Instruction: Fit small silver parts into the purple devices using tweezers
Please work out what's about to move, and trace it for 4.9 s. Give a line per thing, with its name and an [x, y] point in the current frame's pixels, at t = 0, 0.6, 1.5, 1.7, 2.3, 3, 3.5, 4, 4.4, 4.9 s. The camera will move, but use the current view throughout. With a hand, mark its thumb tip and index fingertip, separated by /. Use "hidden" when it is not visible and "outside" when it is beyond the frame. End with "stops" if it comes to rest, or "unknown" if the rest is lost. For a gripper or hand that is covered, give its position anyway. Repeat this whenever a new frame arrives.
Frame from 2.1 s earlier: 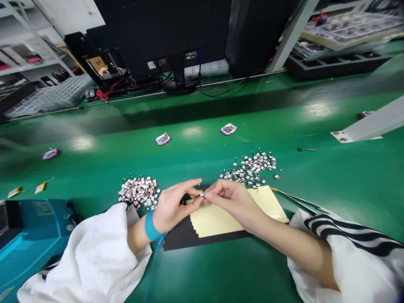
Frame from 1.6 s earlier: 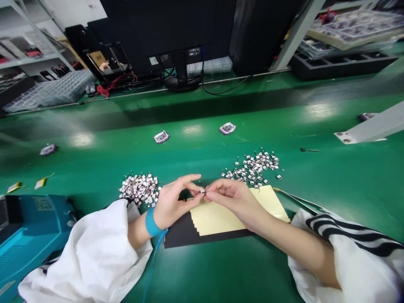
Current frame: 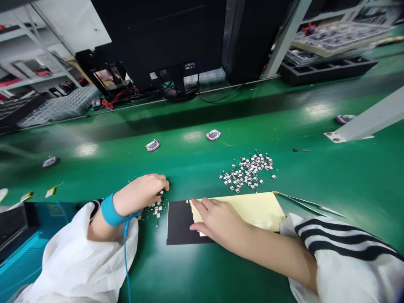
small silver part: hidden hidden hidden [196, 181] [202, 188] [197, 188] [196, 188] [198, 190] hidden hidden
left hand: [159, 197]/[169, 193] [162, 189]/[167, 192] [188, 179]/[193, 176] [194, 184]/[197, 180] [202, 192]/[200, 181] [195, 190]/[197, 187] [195, 191]/[194, 174] [197, 193]/[198, 177] [163, 181]/[164, 176] [168, 182]/[172, 185]
right hand: [193, 228]/[195, 203] [197, 208]/[194, 201] [199, 188]/[203, 184] [202, 184]/[205, 163] [205, 182]/[212, 157] [199, 191]/[200, 190] [197, 190]/[199, 190] [199, 189]/[204, 187] [221, 180]/[222, 175] [199, 215]/[198, 211]

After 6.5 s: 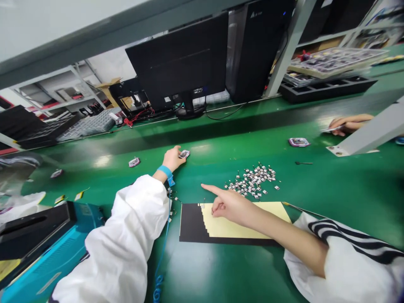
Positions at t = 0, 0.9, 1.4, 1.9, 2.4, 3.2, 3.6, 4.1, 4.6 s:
purple device with exposed circuit board: [184, 154] [203, 182] stops
left hand: [184, 159]/[182, 148] [201, 190]/[209, 173] [209, 199]/[214, 196] [205, 196]/[203, 181] [206, 198]/[206, 186] [206, 208]/[208, 208] [205, 199]/[210, 196] [201, 200]/[200, 188] [201, 201]/[201, 189]
right hand: [214, 214]/[201, 186] [210, 202]/[208, 175] [211, 195]/[214, 176] [210, 193]/[209, 195] [208, 195]/[209, 197] [223, 193]/[224, 194] [206, 222]/[206, 218] [203, 197]/[204, 199] [202, 197]/[203, 200]

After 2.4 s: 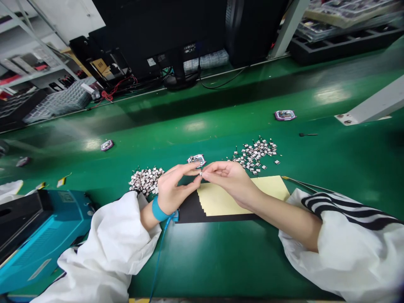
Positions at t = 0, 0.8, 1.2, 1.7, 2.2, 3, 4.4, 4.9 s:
purple device with exposed circuit board: [196, 161] [196, 161] [196, 161] [196, 161] [196, 161] [196, 160] [262, 183] [244, 187]
metal tweezers with white tips: [307, 184] [307, 184] [307, 184] [307, 184] [307, 184] hidden hidden [252, 222]
left hand: [200, 177]/[200, 164] [200, 188]/[203, 187] [199, 178]/[205, 175] [195, 179]/[193, 167] [195, 181]/[194, 168] [200, 172]/[202, 154] [278, 208]/[296, 200] [260, 205]/[267, 210]
right hand: [202, 174]/[204, 176] [219, 171]/[220, 172] [201, 200]/[201, 197] [197, 176]/[198, 178] [195, 177]/[196, 179] [235, 166]/[234, 159] unknown

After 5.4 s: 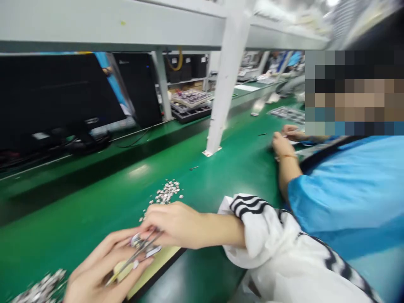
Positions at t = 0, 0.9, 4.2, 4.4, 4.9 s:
purple device with exposed circuit board: [143, 245] outside outside outside outside
metal tweezers with white tips: [134, 257] [130, 287] [108, 280] [93, 285] [92, 287]
right hand: [144, 245]/[143, 234] [142, 286]/[143, 280] [204, 183]/[193, 181] [184, 216]/[173, 216] [107, 279]/[107, 281]

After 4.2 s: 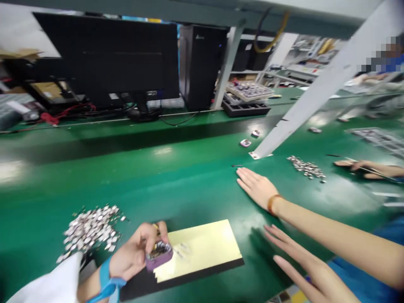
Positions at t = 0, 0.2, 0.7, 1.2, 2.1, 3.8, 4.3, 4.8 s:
purple device with exposed circuit board: [158, 254] [159, 258] [179, 284] [160, 238] [162, 246] [158, 252] [166, 253] [161, 253]
metal tweezers with white tips: [158, 231] [151, 233] [174, 237] [221, 245] [210, 238] [192, 270] [198, 278] [204, 285]
left hand: [143, 259]/[148, 253] [135, 279]/[139, 263] outside/[154, 302] [160, 262]/[150, 227] [158, 274]/[136, 246] [163, 286]/[149, 252] [160, 292]/[147, 255] [153, 287]/[146, 260]
right hand: [247, 182]/[235, 176] [228, 207]/[216, 202] [161, 230]/[159, 231] [193, 266]/[198, 252] [187, 266]/[189, 252] unknown

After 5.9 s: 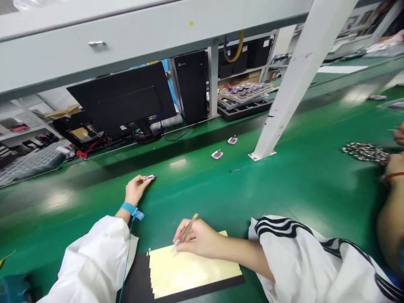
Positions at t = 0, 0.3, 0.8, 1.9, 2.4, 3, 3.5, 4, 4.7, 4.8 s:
purple device with exposed circuit board: [151, 178] [149, 179] [148, 179] [116, 193] stops
metal tweezers with white tips: [185, 233] [185, 232] [186, 231] hidden [186, 214] [191, 202] [184, 212] [194, 210] stops
left hand: [152, 178]/[148, 181] [150, 183]/[151, 182] [146, 184]/[148, 183] [121, 270]/[127, 227] [129, 234]/[125, 213] [139, 240]/[142, 238] [136, 239]/[141, 237] [160, 220]/[165, 216] [157, 224]/[154, 214] [158, 226]/[153, 215]
right hand: [174, 255]/[178, 240] [174, 254]/[179, 249] [175, 252]/[179, 245] unknown

